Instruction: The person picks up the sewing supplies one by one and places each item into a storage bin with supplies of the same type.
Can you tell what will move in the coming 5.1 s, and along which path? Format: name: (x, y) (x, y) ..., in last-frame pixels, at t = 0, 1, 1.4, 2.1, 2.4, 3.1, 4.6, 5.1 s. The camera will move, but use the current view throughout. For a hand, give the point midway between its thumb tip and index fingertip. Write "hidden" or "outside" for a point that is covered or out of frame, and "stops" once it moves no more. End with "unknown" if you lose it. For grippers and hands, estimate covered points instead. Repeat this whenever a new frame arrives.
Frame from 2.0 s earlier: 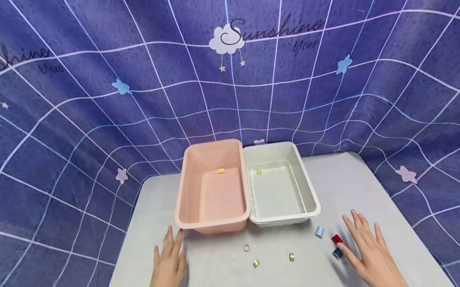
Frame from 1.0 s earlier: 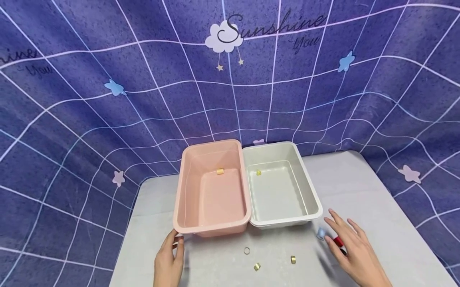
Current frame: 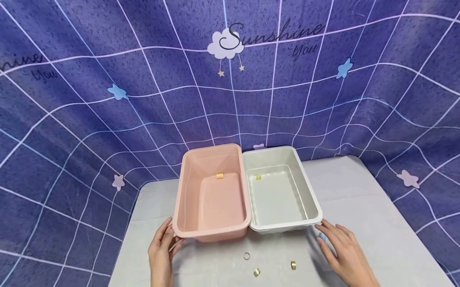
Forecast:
right hand: (313, 232) (299, 238) (293, 242) (285, 251) (283, 252) (279, 263) stops

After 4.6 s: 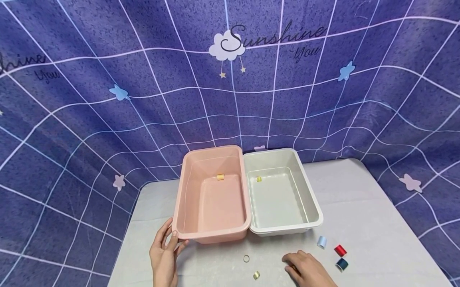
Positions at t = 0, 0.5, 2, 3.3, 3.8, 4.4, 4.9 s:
gold thimble ring: hidden hidden hidden (280, 225) (278, 203) (263, 173) (261, 166)
right hand: (279, 267) (277, 266) (276, 263) (272, 225) (270, 203) (259, 173) (257, 165)

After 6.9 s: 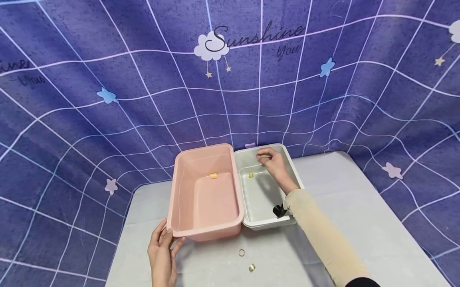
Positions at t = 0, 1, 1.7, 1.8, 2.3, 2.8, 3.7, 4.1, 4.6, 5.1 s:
gold thimble ring: (258, 156) (261, 177) stops
right hand: (254, 155) (257, 156) (253, 155) (252, 155) (247, 154) (244, 168) (249, 209) (248, 223) (247, 237) (244, 239)

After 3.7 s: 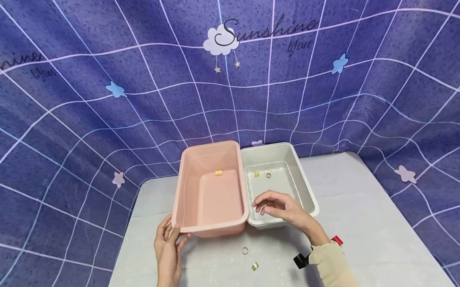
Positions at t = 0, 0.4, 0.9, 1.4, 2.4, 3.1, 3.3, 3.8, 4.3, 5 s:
gold thimble ring: (245, 250) (245, 250) (245, 250) (245, 250) (245, 250) (246, 257) (246, 258) (247, 252) (250, 245) (251, 237)
right hand: (255, 207) (254, 221) (253, 236) (249, 237) (238, 249) (235, 259) (235, 260) (241, 250) (241, 248) (241, 238)

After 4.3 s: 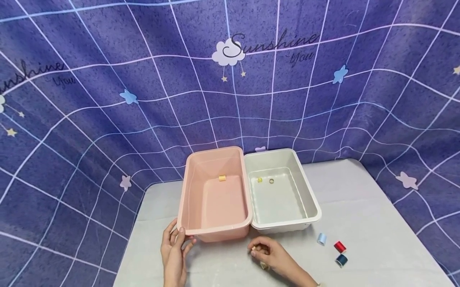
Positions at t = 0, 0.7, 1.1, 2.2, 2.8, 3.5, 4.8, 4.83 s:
gold thimble ring: (253, 249) (254, 240) (254, 241) (256, 210) (255, 210) (256, 191) stops
right hand: (245, 251) (245, 241) (245, 243) (248, 211) (248, 210) (250, 210) (250, 238) (249, 239)

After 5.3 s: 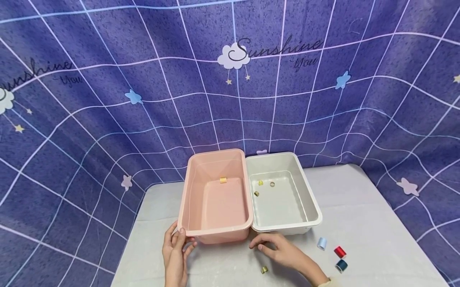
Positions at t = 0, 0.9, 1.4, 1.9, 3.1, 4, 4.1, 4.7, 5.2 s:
gold thimble ring: (264, 269) (264, 269) (264, 269) (264, 269) (262, 268) (262, 269) (261, 269) (256, 264) (256, 262)
right hand: (249, 247) (252, 258) (253, 265) (254, 273) (254, 270) (255, 268) (255, 267) (251, 265) (249, 263)

